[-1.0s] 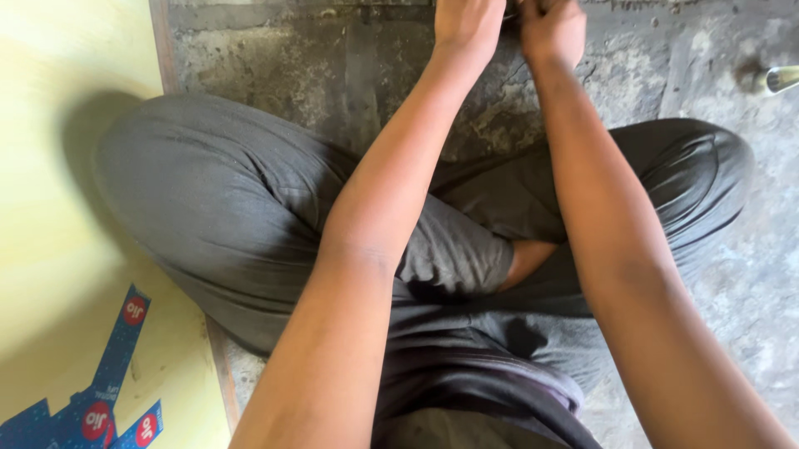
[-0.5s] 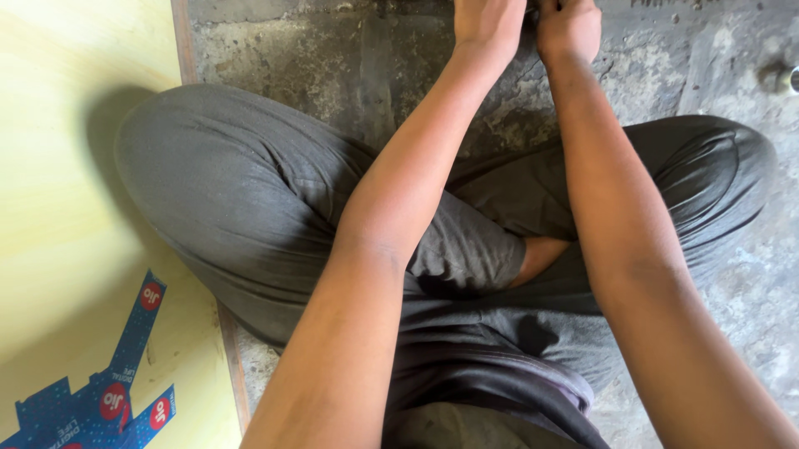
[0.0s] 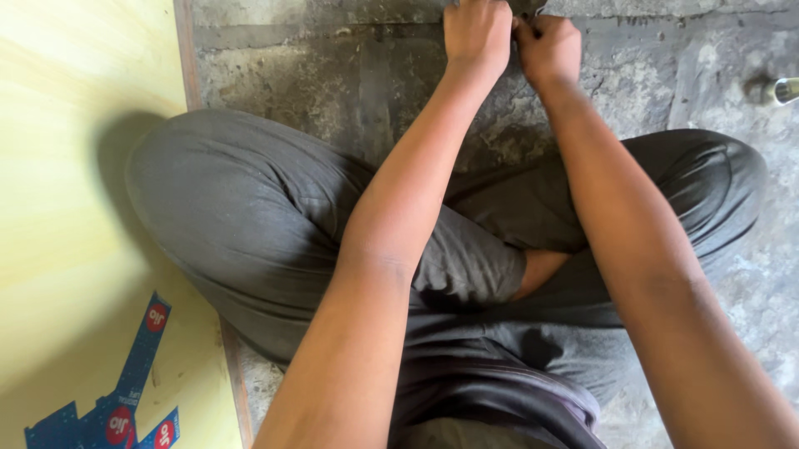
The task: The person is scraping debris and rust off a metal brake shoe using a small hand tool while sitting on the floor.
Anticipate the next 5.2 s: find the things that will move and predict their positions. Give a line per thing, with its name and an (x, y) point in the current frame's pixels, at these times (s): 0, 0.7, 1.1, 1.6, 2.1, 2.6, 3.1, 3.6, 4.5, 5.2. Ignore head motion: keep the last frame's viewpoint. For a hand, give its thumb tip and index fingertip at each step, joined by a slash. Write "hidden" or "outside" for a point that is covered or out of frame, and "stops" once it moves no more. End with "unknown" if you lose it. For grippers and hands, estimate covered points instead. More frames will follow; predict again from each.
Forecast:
curved metal brake shoe: hidden outside outside outside outside outside outside outside outside (517, 1)
small dark scraping tool: hidden hidden hidden (552, 2) (549, 3) (552, 1) (545, 7) outside (545, 12) (514, 36)
right hand: (524, 7)/(539, 21) (535, 4)/(543, 28) (524, 8)/(537, 19) (536, 5)/(543, 29) (531, 10)/(541, 30) (536, 1)/(543, 22) (533, 2)/(545, 23) outside/(579, 25) (530, 9)/(535, 25) (516, 12)/(530, 22)

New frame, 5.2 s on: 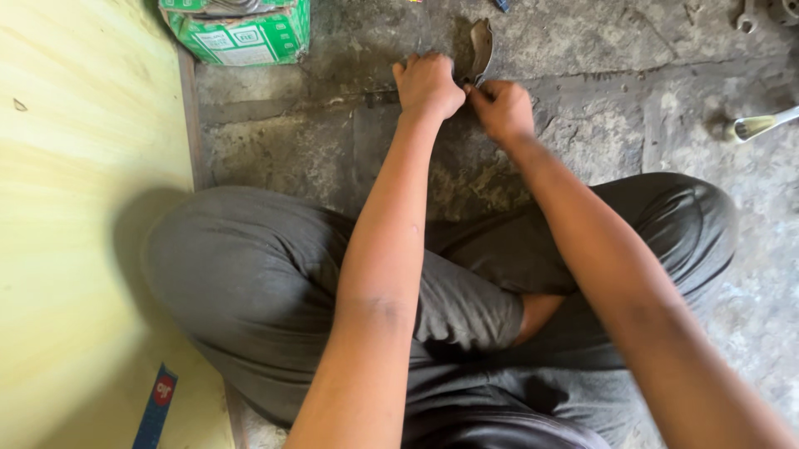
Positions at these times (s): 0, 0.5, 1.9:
curved metal brake shoe: (479, 61) (484, 54) (499, 52)
small dark scraping tool: (481, 90) (482, 80) (498, 71)

